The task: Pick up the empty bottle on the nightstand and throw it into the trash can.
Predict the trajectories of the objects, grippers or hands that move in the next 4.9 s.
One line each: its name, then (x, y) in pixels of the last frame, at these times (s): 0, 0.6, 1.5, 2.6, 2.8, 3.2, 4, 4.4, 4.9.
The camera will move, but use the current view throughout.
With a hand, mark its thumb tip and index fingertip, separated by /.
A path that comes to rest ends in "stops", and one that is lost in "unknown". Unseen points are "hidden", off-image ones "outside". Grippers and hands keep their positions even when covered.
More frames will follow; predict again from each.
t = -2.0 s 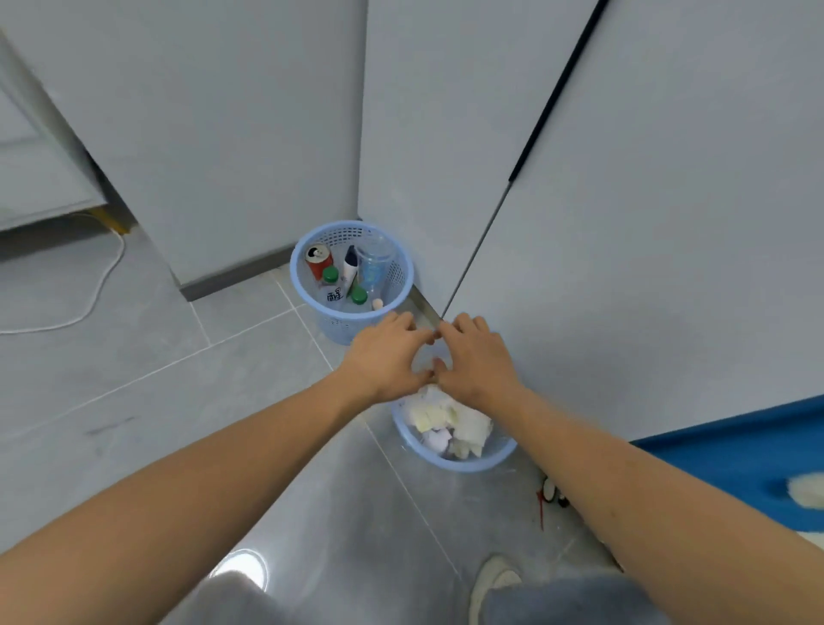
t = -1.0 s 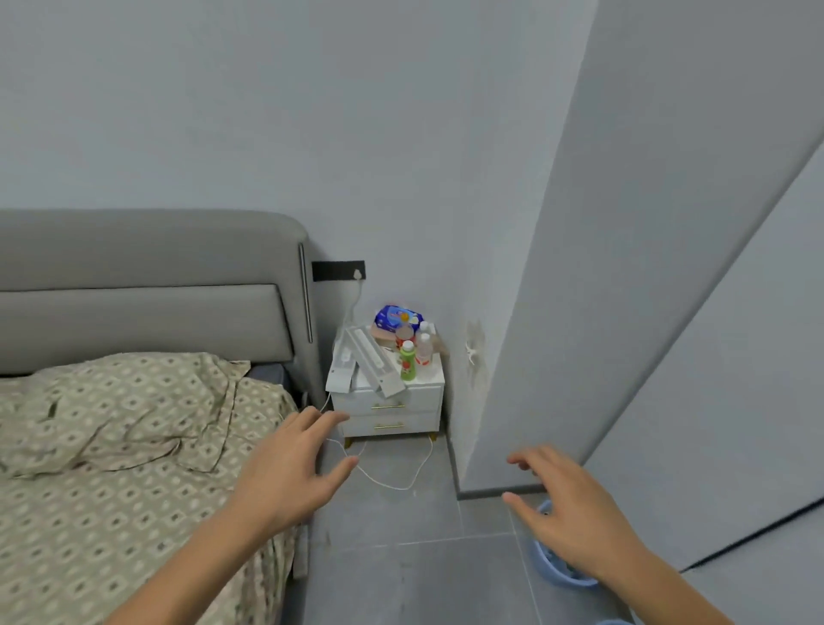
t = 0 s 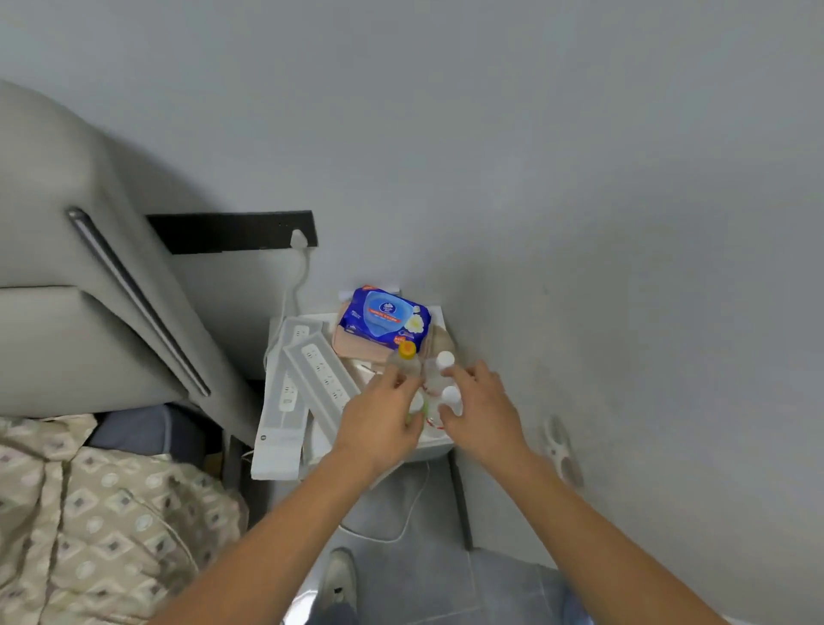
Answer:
green bottle with white cap: (416, 407) (422, 430) outside (638, 623) outside (622, 624) stops
clear bottle with white cap: (447, 405) (445, 439) outside outside outside outside stops
red-label bottle with yellow cap: (404, 362) (404, 362) (404, 362) (404, 362) (404, 362) (404, 362) (404, 362) (404, 362) (406, 380)
clear bottle with white cap: (440, 371) (440, 371) (440, 371) (440, 371) (440, 371) (440, 371) (440, 371) (440, 371) (443, 400)
left hand: (421, 413)/(423, 381) (420, 435)/(419, 417) outside outside outside outside (473, 562)/(445, 512) (417, 363)/(409, 322) (412, 391)/(409, 367)
right hand: (441, 406)/(445, 371) (455, 435)/(458, 422) outside outside outside outside (560, 620)/(548, 586) (435, 383)/(443, 343) (435, 413)/(448, 388)

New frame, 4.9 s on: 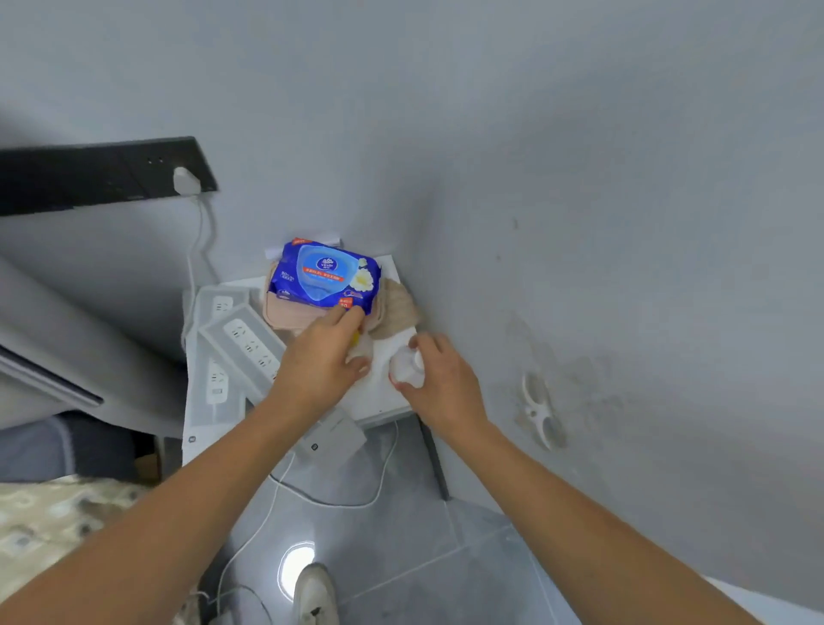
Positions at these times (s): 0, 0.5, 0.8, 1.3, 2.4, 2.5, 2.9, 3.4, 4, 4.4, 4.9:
red-label bottle with yellow cap: (359, 348) outside outside (689, 595) (634, 553) (633, 555) (632, 557) (659, 561) (645, 555) (647, 553) (653, 557)
clear bottle with white cap: (407, 367) outside outside outside (631, 602) (624, 600) (631, 602) (632, 602) (636, 606) (636, 607) (641, 611)
left hand: (367, 364)/(359, 335) outside outside (686, 594)/(696, 585) (631, 576)/(630, 554) (633, 581)/(626, 555) (628, 582)/(621, 557) (637, 570)/(639, 560) (627, 564)/(640, 534) (632, 560)/(642, 534) (637, 564)/(642, 532)
right hand: (398, 386)/(412, 354) outside outside outside outside/(643, 590) (620, 621)/(646, 586) outside/(656, 593) outside/(650, 592) outside/(655, 594) outside/(654, 594) outside/(658, 600)

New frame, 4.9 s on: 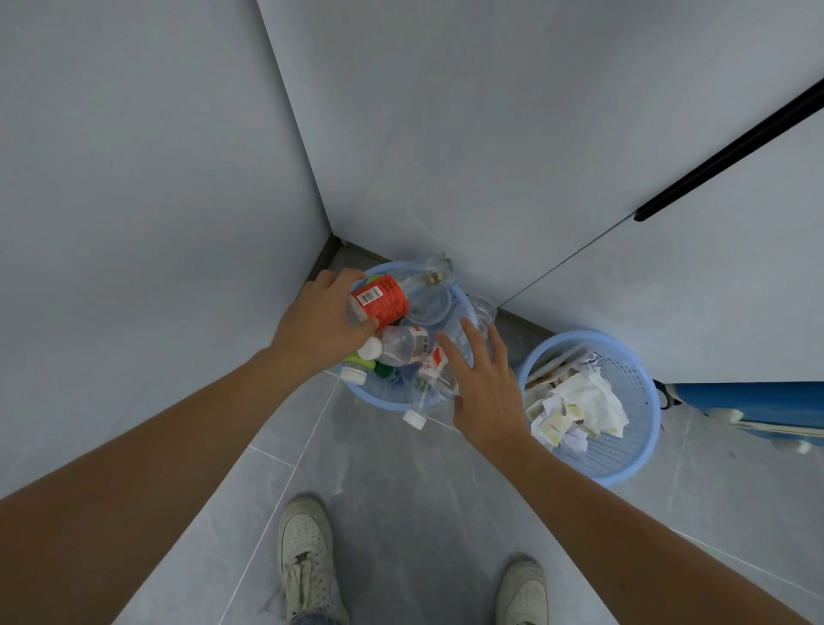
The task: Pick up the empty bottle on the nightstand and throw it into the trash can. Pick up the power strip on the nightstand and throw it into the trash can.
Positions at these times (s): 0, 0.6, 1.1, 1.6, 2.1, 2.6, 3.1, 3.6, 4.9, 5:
red-label bottle with yellow cap: (390, 295) (388, 295) (387, 294) (388, 295) (371, 298) stops
left hand: (378, 324)/(363, 277) (370, 330)/(357, 283) (370, 328)/(354, 276) (374, 343)/(359, 291) (340, 370)/(310, 299) unknown
right hand: (454, 402)/(447, 333) (443, 402)/(445, 339) (453, 408)/(449, 339) (474, 411)/(456, 340) (459, 419)/(449, 350) unknown

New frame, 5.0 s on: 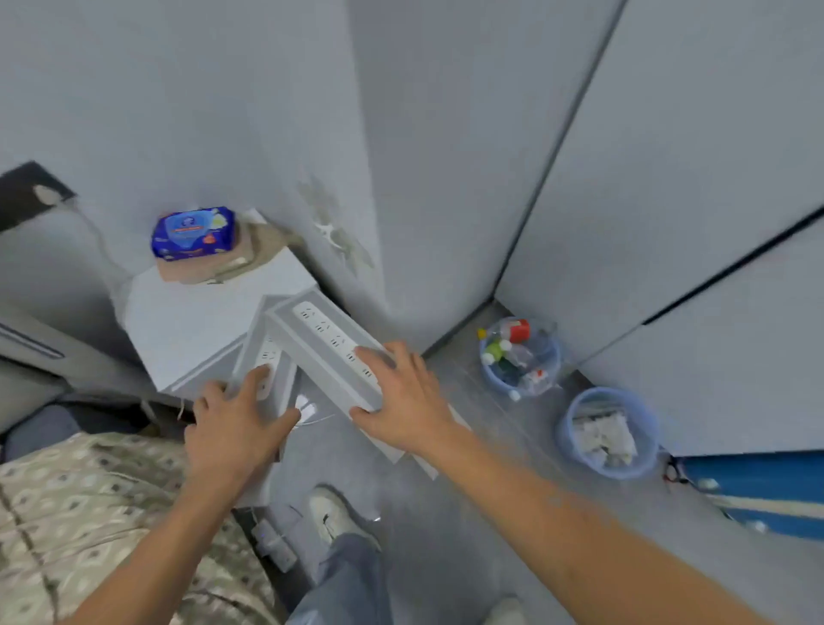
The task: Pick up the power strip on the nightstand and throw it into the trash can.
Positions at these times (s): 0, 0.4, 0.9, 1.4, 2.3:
gray power strip box: (261, 393) (521, 468) (593, 447) (603, 452) (591, 450)
gray power strip box: (350, 367) (678, 535) (665, 496) (637, 494) (626, 485)
left hand: (300, 409)/(264, 371) (610, 514)/(575, 463) (649, 461)/(627, 432) (644, 469)/(639, 434) (640, 461)/(626, 439)
right hand: (355, 412)/(360, 351) (725, 581)/(736, 531) (673, 487)/(690, 482) (631, 476)/(648, 475) (622, 467)/(643, 469)

